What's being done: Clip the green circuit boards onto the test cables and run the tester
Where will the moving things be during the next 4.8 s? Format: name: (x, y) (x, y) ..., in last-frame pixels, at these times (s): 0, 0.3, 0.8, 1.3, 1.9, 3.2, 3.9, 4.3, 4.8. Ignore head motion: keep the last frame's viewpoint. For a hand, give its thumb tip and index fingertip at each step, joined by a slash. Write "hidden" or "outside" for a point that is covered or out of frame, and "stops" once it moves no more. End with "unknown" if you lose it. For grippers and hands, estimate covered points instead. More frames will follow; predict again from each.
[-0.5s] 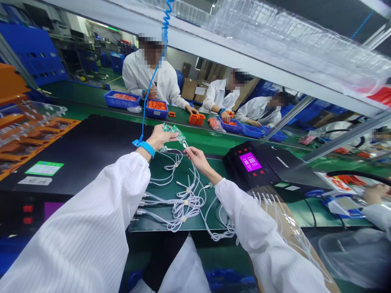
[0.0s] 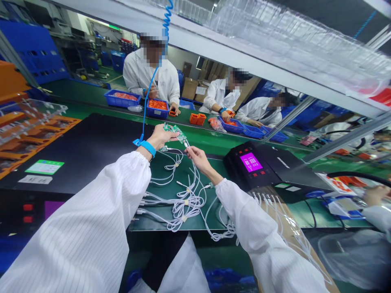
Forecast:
green circuit board: (175, 132) (176, 134) (175, 137) (178, 133) (187, 145) (188, 144) (189, 147) (190, 141) (192, 144)
left hand: (184, 135)/(175, 130) (184, 137)/(174, 131) (184, 142)/(175, 137) (183, 136)/(177, 131) (188, 148)/(188, 146) (190, 146)/(189, 151) (189, 147)/(190, 151) (192, 143)/(191, 145) (192, 145)/(191, 148)
right hand: (187, 147)/(185, 152) (187, 148)/(184, 154) (185, 150)/(182, 156) (190, 144)/(186, 147) (194, 144)/(194, 145) (194, 145)/(192, 146) (194, 146)/(190, 146) (198, 142)/(195, 141) (200, 142)/(196, 144)

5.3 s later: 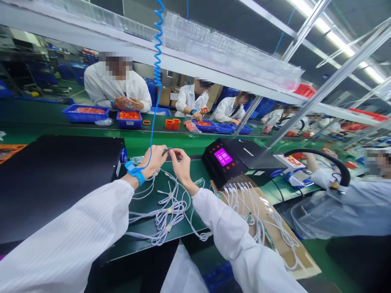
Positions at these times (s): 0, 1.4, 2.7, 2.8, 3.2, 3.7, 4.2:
green circuit board: (164, 152) (145, 141) (152, 162) (154, 161) (161, 158) stops
left hand: (167, 152)/(166, 155) (151, 140)/(152, 144) (158, 153)/(157, 150) (161, 155)/(160, 152) (162, 154)/(160, 150) (165, 157)/(161, 153) (167, 156)/(163, 152)
right hand: (171, 149)/(170, 151) (160, 146)/(165, 141) (170, 180)/(173, 178) (171, 184)/(173, 181) (168, 175)/(166, 178) (172, 168)/(169, 171) (172, 168)/(167, 171)

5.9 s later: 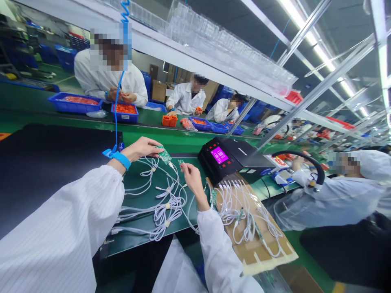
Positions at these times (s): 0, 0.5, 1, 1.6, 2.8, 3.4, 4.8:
green circuit board: (165, 155) (162, 156) (165, 155) (170, 157) (170, 157) (169, 157) (174, 163)
left hand: (169, 154)/(163, 149) (167, 154)/(161, 149) (163, 155)/(163, 147) (171, 160)/(172, 155) (168, 161)/(171, 158) (167, 160)/(170, 157) (180, 167)/(174, 159)
right hand: (180, 165)/(176, 168) (180, 180)/(177, 179) (178, 172)/(177, 174) (174, 164)/(171, 159) (172, 160)/(169, 160) (171, 160)/(169, 161) (181, 165)/(179, 166)

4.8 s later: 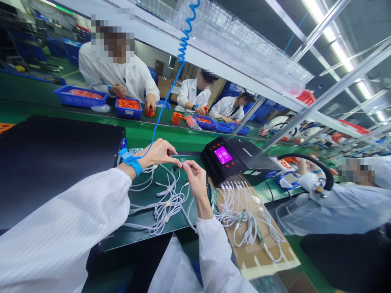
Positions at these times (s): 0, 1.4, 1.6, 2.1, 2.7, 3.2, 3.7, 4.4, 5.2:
green circuit board: (177, 161) (163, 159) (158, 166) (161, 171) (161, 171) (161, 171) (163, 169) (168, 174) (167, 175)
left hand: (182, 165)/(177, 157) (167, 160)/(160, 160) (164, 160)/(160, 161) (164, 161)/(160, 161) (158, 170)/(157, 168) (155, 170)/(153, 168) (160, 169)/(163, 166) (168, 178)/(163, 175) (167, 179)/(161, 177)
right hand: (184, 163)/(182, 164) (165, 160)/(164, 160) (159, 165)/(158, 165) (185, 165)/(186, 161) (171, 179)/(173, 182) (168, 193)/(170, 193) (157, 198)/(157, 194) (177, 178)/(174, 183) (174, 179)/(172, 186)

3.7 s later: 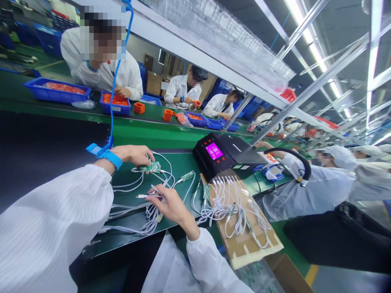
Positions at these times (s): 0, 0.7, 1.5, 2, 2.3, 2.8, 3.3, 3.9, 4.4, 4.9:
green circuit board: (154, 167) (159, 172) (159, 173) (160, 174) (159, 175) (155, 172) (153, 168) stops
left hand: (151, 167)/(153, 164) (158, 176)/(154, 173) (158, 177)/(151, 175) (159, 176)/(155, 174) (159, 177)/(154, 176) (156, 179)/(151, 176) (147, 186)/(139, 183) (142, 190)/(140, 188) (147, 190)/(143, 187) (143, 188)/(140, 186)
right hand: (147, 197)/(148, 194) (168, 175)/(165, 181) (166, 177)/(164, 184) (167, 176)/(164, 183) (166, 176)/(164, 184) (176, 178)/(168, 179) (144, 185)/(142, 184) (135, 189)/(130, 186) (134, 190)/(129, 189) (132, 191)/(127, 189)

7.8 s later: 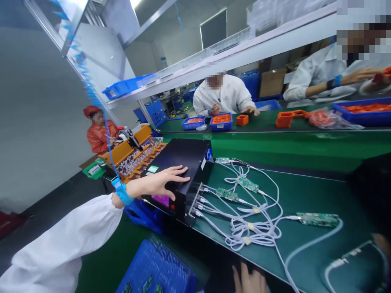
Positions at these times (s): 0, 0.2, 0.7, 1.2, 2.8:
left hand: (175, 200)/(191, 179) (174, 200)/(190, 179) (177, 180)/(183, 172) (180, 154)/(182, 153) unknown

